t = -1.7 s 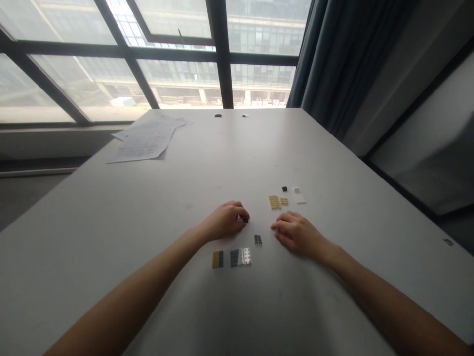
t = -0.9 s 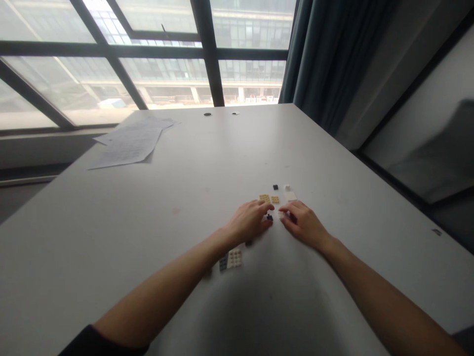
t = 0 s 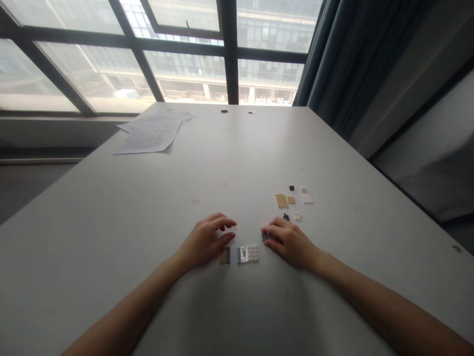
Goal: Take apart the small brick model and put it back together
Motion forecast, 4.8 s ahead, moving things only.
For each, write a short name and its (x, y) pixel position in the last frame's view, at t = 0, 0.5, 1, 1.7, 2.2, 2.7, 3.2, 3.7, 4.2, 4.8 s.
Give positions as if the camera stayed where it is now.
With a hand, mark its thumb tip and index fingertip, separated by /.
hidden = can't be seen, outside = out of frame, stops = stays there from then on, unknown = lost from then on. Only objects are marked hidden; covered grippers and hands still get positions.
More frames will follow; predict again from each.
bunch of short gray bricks: (265, 237) (271, 240) (304, 241) (310, 226) (309, 218) (309, 224) (301, 230) stops
bunch of tan and gray bricks: (225, 256) (225, 252) (225, 255) (249, 228) (290, 235) stops
left hand: (231, 233)/(235, 227) (231, 255)/(235, 240) (227, 264)/(234, 246) (254, 235)/(255, 224) (293, 242)/(292, 232) (295, 243)/(294, 232) (294, 243)/(294, 233) (295, 245)/(295, 227) (237, 224)/(236, 218) (244, 264)/(244, 248)
right hand: (267, 241)/(260, 232) (275, 244)/(267, 239) (306, 244)/(298, 239) (311, 230)/(305, 226) (311, 220)/(306, 215) (310, 228)/(303, 224) (304, 234)/(297, 229) (302, 234)/(296, 226) (305, 231)/(298, 224) (252, 264)/(246, 251)

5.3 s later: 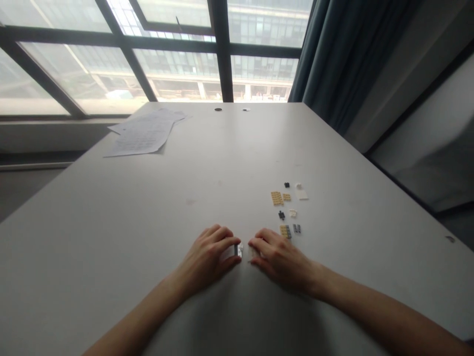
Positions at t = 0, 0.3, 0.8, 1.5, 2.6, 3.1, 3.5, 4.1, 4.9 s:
bunch of long gray bricks: (237, 250) (279, 227) (307, 225) stops
bunch of long white bricks: (252, 253) (309, 214) (319, 223) (320, 225) (317, 228) (317, 228) (317, 228) (317, 228) hidden
left hand: (239, 254)/(242, 243) (281, 237)/(279, 224) (310, 232)/(302, 226) (311, 232)/(305, 224) (194, 306)/(202, 234) (224, 325)/(238, 254) (225, 322)/(239, 254) (238, 299)/(252, 268) (290, 236)/(293, 195)
right hand: (254, 258)/(249, 249) (307, 221)/(303, 213) (315, 227)/(310, 219) (315, 230)/(309, 219) (355, 317)/(337, 210) (279, 339)/(251, 268) (279, 340)/(251, 268) (278, 322)/(264, 291) (288, 232)/(293, 196)

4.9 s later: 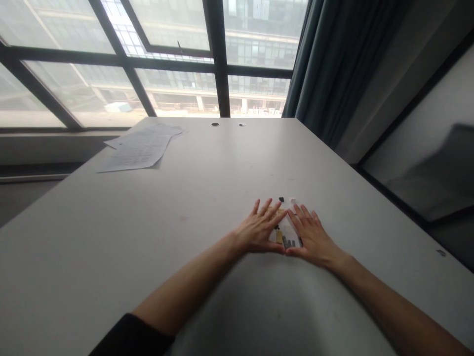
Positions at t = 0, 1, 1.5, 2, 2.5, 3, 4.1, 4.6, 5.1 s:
left hand: (287, 254)/(288, 211) (293, 234)/(276, 200) (290, 230)/(288, 206) (258, 246)/(256, 215) (190, 251)/(173, 221) (192, 231)/(189, 208) (156, 218)/(149, 205) (174, 224)/(159, 205) (170, 281)/(158, 202)
right hand: (285, 249)/(289, 211) (272, 213)/(271, 194) (280, 242)/(282, 203) (247, 231)/(249, 205) (167, 238)/(175, 207) (191, 229)/(187, 212) (187, 229)/(184, 214) (188, 220)/(186, 205) (323, 251)/(298, 194)

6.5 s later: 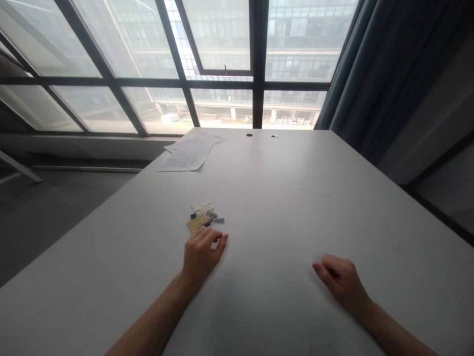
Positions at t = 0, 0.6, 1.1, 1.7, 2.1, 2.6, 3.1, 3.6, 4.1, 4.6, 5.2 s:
large tan plate: (195, 225) (195, 225) (195, 225) (195, 225) (195, 225) (195, 225) (195, 225) (195, 225) (195, 225) (248, 227) (248, 222)
left hand: (225, 237)/(221, 243) (220, 221)/(204, 201) (231, 218)/(228, 202) (270, 232)/(274, 215) (260, 238)/(260, 211) (259, 233)/(261, 212) (258, 232)/(261, 215) (258, 230)/(261, 215) (236, 222)/(246, 214) (245, 232)/(252, 219) (251, 227)/(246, 215)
right hand: (315, 265)/(332, 284) (298, 261)/(301, 259) (218, 242)/(228, 211) (270, 236)/(273, 214) (266, 240)/(269, 211) (252, 245)/(252, 206) (253, 243)/(252, 212) (253, 240)/(252, 211) (259, 231)/(260, 205) (266, 236)/(266, 211) (274, 240)/(270, 224)

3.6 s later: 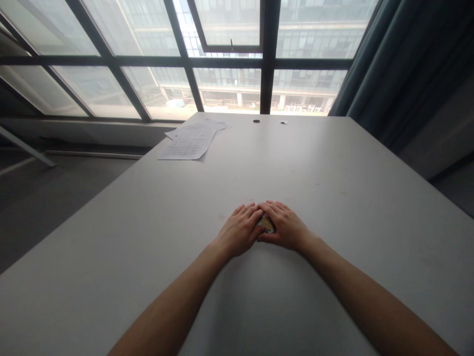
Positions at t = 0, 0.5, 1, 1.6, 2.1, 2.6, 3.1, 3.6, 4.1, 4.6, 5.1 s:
large tan plate: (194, 221) (194, 221) (252, 225) (253, 221) (278, 240) (276, 236) (276, 237) (273, 238) (274, 243) (275, 238) (275, 242)
left hand: (263, 228)/(267, 212) (239, 218)/(251, 210) (249, 229)/(257, 216) (256, 226)/(251, 212) (277, 250)/(278, 234) (270, 238)/(274, 235) (267, 238)/(271, 239) (262, 235)/(267, 238) (272, 251)/(277, 236) (272, 247)/(276, 224) (276, 249)/(277, 228)
right hand: (257, 239)/(257, 207) (264, 230)/(266, 200) (272, 235)/(273, 208) (281, 242)/(278, 224) (277, 241)/(271, 238) (282, 239)/(278, 231) (280, 241)/(281, 238) (276, 246)/(280, 241) (274, 252)/(278, 252) (279, 248)/(279, 249) (278, 249)/(279, 239)

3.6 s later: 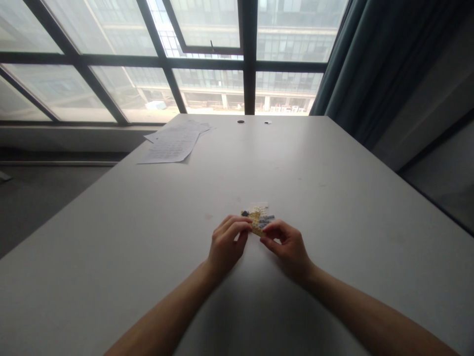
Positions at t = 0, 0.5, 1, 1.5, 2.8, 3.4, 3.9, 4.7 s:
large tan plate: (258, 230) (258, 235) (259, 230) (259, 233) (259, 233) (258, 235) (259, 233) (243, 263)
left hand: (248, 229)/(252, 232) (258, 244)/(262, 229) (258, 240)/(261, 218) (262, 242)/(261, 222) (262, 241)/(260, 221) (262, 242)/(264, 221) (261, 239)/(260, 224) (249, 275)/(246, 258)
right hand: (262, 239)/(265, 234) (259, 244)/(264, 244) (264, 241)/(265, 241) (264, 241)/(264, 231) (264, 237)/(265, 237) (262, 239)/(258, 239) (263, 237)/(261, 226) (267, 232)/(264, 228)

